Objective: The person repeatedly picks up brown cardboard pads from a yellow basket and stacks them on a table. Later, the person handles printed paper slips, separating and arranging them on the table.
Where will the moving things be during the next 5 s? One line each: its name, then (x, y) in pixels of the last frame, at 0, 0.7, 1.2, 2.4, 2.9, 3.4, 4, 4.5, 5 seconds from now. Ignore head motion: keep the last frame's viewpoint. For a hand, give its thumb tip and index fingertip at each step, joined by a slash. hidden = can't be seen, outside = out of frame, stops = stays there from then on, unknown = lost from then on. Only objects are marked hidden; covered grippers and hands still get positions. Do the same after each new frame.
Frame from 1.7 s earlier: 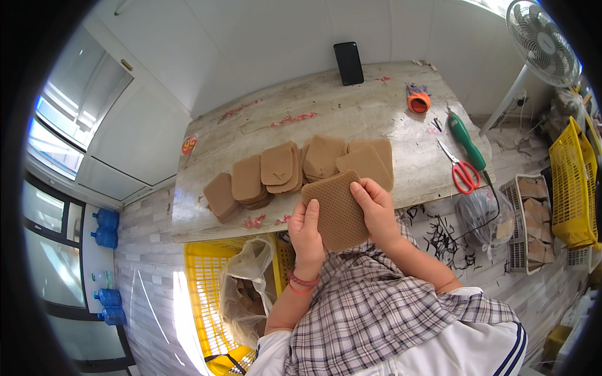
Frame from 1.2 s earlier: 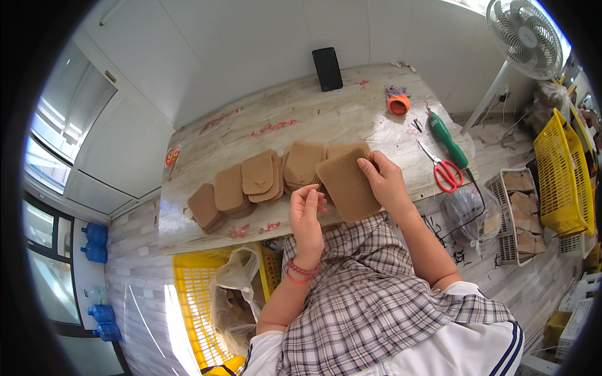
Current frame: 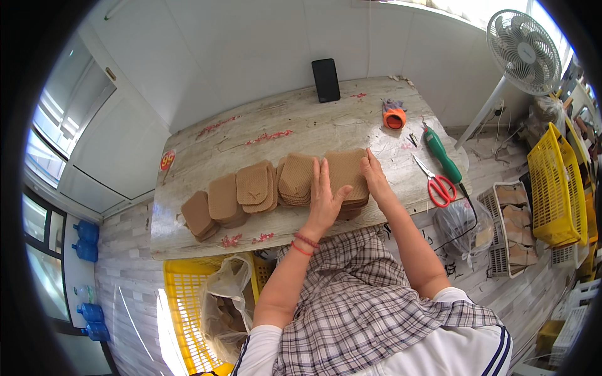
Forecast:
small bunch of brown pads: (346, 174) (344, 170) (303, 160) (264, 150) (259, 162) (265, 184) (251, 190) stops
tall stack of large brown pads: (349, 195) (338, 195) (300, 186) (304, 177) (305, 183) (313, 198) (315, 194) stops
stack of brown pads with V mark: (256, 186) (251, 182) (222, 184) (217, 195) stops
left hand: (349, 187)/(324, 160) (284, 190)/(267, 170) (249, 183)/(231, 168) (252, 157)/(244, 155) (253, 161)/(243, 154) (275, 169)/(271, 161) (268, 262)/(268, 259) (262, 241)/(254, 232) (255, 241)/(247, 234)
right hand: (363, 158)/(369, 148) (347, 171)/(361, 156) (301, 163)/(316, 146) (321, 144)/(323, 135) (284, 162)/(296, 147) (293, 181)/(303, 165) (373, 172)/(375, 160) (369, 187)/(372, 179) (363, 193)/(366, 185)

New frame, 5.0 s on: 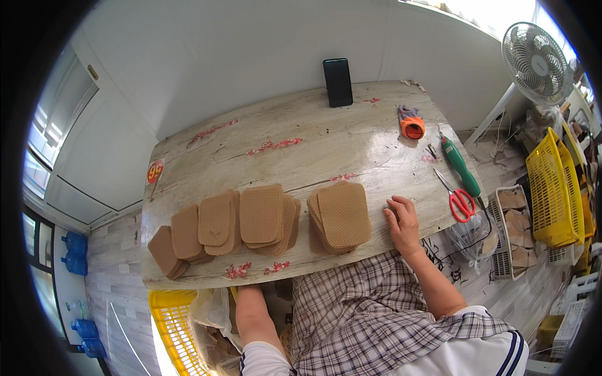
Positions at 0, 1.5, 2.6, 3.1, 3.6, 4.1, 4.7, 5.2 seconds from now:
bundle of printed label sheets: hidden hidden hidden hidden hidden hidden (274, 319) (301, 307)
left hand: (258, 257)/(249, 249) (283, 252)/(269, 246) (286, 252)/(272, 246) unknown
right hand: (388, 212)/(391, 203) (386, 217)/(391, 209) (386, 219)/(391, 210) (386, 219)/(390, 210) (387, 217)/(390, 209) (386, 214)/(388, 208) (393, 205)/(394, 198) (347, 321)/(336, 301)

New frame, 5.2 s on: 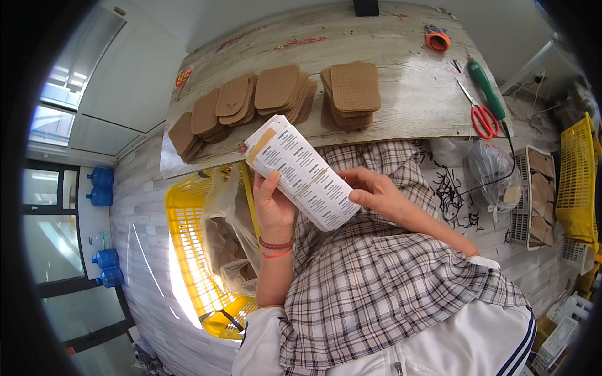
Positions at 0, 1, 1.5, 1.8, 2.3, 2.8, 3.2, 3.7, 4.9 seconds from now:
bundle of printed label sheets: (301, 174) (353, 181) (351, 181) (351, 180) (345, 181) (333, 181) (336, 181) (338, 182) (354, 187)
left hand: (275, 175)/(272, 155) (335, 178)/(336, 161) (334, 177)/(336, 163) (333, 177)/(333, 161) (333, 182)/(333, 162) (307, 180)/(319, 163) (310, 176)/(321, 164) (333, 198)/(322, 180) (294, 135)/(298, 134)
right hand: (347, 195)/(339, 177) (381, 154)/(371, 156) (377, 155)/(369, 152) (374, 156)/(368, 153) (360, 175)/(355, 165) (353, 175)/(348, 171) (349, 181)/(346, 169) (353, 183)/(350, 169) (366, 182)/(354, 180)

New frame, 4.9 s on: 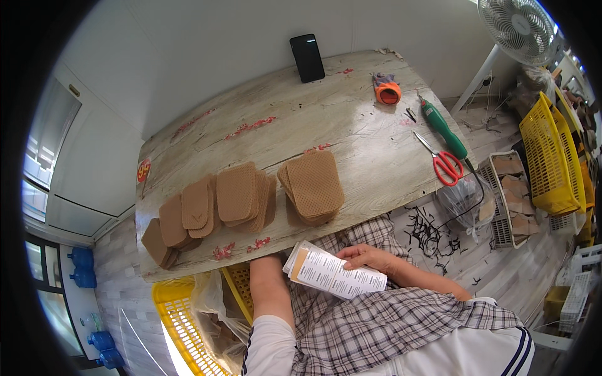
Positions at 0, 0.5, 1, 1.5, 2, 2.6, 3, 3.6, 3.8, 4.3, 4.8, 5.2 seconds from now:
bundle of printed label sheets: (334, 272) (333, 272) (324, 269) (315, 277) (307, 275) (303, 274) (306, 271) (305, 268) (300, 261) stops
thin bunch of white label sheets: hidden hidden hidden hidden hidden hidden hidden (374, 275) (367, 246) (350, 250) (370, 226) (361, 225)
left hand: (263, 219)/(266, 215) (267, 219)/(271, 218) (281, 278)/(287, 267) (312, 278)/(294, 259) (296, 268)/(283, 253) (292, 271)/(272, 257) (284, 270)/(276, 257) (276, 262)/(278, 251) (274, 272)/(265, 262) (354, 256)/(354, 243) (368, 232)/(367, 218) (362, 230)/(358, 215)
right hand: (345, 267)/(332, 263) (345, 270)/(332, 265) (340, 268)/(328, 254) (332, 276)/(321, 257) (339, 257)/(337, 253) (345, 284)/(349, 274) (340, 281)/(346, 278) (401, 270)/(408, 259) (401, 261)/(409, 253) (382, 250)/(372, 248) (384, 223)/(390, 221) (386, 214)/(389, 216)

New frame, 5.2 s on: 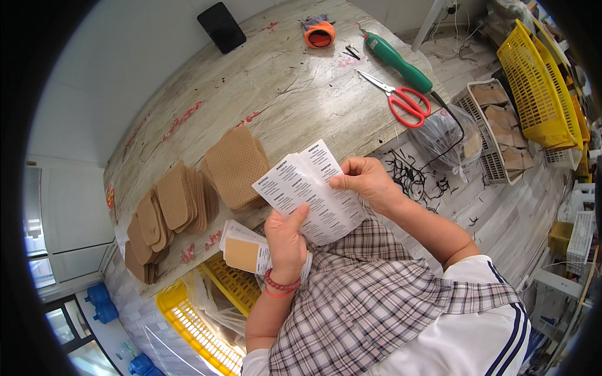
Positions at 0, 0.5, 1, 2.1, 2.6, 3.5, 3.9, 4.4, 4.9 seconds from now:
thin bunch of white label sheets: (303, 199) (301, 211) (311, 205) (315, 213) (314, 212) (318, 217) (317, 216) (311, 215) (308, 216)
white printed label sheet: (331, 179) (327, 146) (328, 140) hidden hidden hidden hidden hidden hidden
white printed label sheet: hidden hidden (338, 191) (328, 144) (328, 144) hidden hidden hidden hidden
white printed label sheet: hidden hidden hidden (342, 195) (338, 174) (332, 162) (328, 151) (326, 142) (326, 142)
left hand: (304, 206)/(298, 188) (299, 218)/(290, 202) (315, 215)/(308, 198) (317, 219)/(312, 203) (306, 219)/(300, 202) (308, 228)/(303, 212) (307, 225)/(302, 208) stops
right hand: (330, 180)/(336, 181) (341, 126)/(349, 113) (338, 203)/(342, 200) (339, 209)/(344, 208) (346, 172)/(347, 175) (340, 161)/(340, 163) (335, 145)/(333, 145) (336, 189)/(330, 188) (334, 189)/(340, 188)

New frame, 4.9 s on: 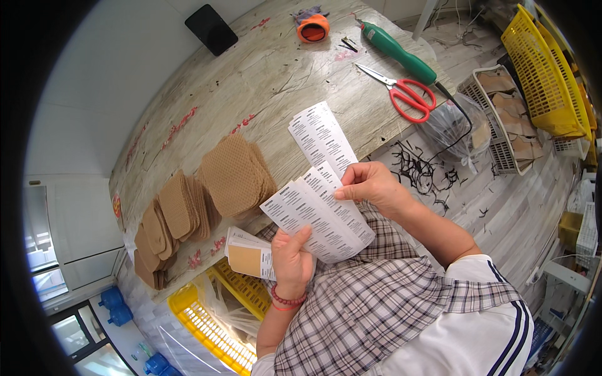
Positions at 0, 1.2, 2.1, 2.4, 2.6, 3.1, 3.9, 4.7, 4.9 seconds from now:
thin bunch of white label sheets: (310, 220) (311, 227) (311, 225) (305, 225) (301, 232) (304, 226) stops
white printed label sheet: (339, 203) (323, 160) (320, 143) (320, 143) hidden hidden hidden hidden hidden
white printed label sheet: hidden hidden hidden (335, 201) (327, 164) (324, 149) (324, 149) hidden hidden
white printed label sheet: hidden hidden hidden hidden hidden hidden (319, 182) (323, 146) (323, 146)
left hand: (307, 228)/(302, 209) (297, 241)/(291, 222) (300, 239)/(293, 218) (300, 237)/(293, 217) (296, 240)/(288, 221) (300, 234)/(293, 217) (293, 236)/(287, 221) (299, 235)/(294, 216) (300, 234)/(294, 216)
right hand: (335, 193)/(342, 191) (330, 142)/(332, 141) (329, 176)/(328, 172) (329, 180)/(329, 180) (331, 146)/(331, 146) (326, 210)/(322, 209) (333, 169)/(334, 169) (324, 207)/(326, 207) (325, 205)/(332, 202)

